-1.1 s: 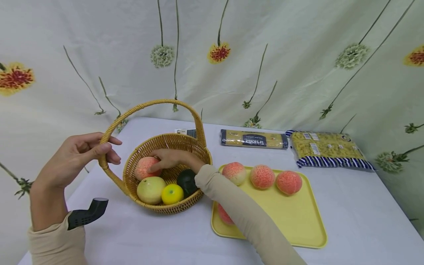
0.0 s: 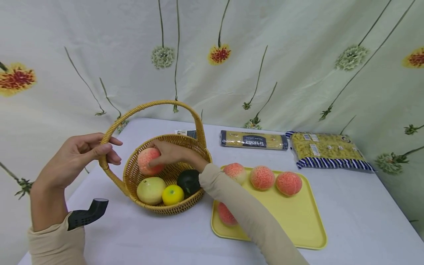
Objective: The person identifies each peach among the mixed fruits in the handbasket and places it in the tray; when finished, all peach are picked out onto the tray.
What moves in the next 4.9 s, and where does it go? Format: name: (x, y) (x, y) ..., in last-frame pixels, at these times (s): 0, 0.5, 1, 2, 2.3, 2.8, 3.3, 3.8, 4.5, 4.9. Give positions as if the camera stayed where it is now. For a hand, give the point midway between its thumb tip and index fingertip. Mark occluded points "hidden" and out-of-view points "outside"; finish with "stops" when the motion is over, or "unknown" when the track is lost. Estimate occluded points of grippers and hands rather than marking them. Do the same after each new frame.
pink peach: (150, 161) (146, 163) (166, 162) (219, 175) (232, 177) (247, 189) (255, 196) (261, 202) (265, 207) (265, 208)
right hand: (140, 157) (134, 161) (154, 160) (207, 172) (221, 175) (235, 185) (244, 192) (250, 197) (253, 201) (253, 202)

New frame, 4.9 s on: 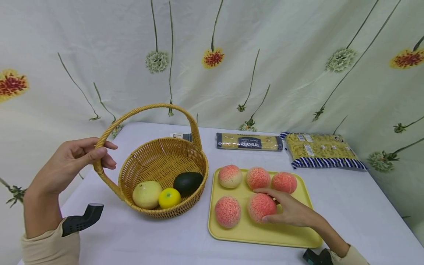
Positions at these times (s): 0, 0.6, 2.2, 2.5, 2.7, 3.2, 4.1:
pink peach: (261, 208) (260, 210) (258, 216) (258, 217) (258, 217) (259, 216) (260, 213)
right hand: (249, 203) (247, 205) (248, 211) (248, 212) unknown

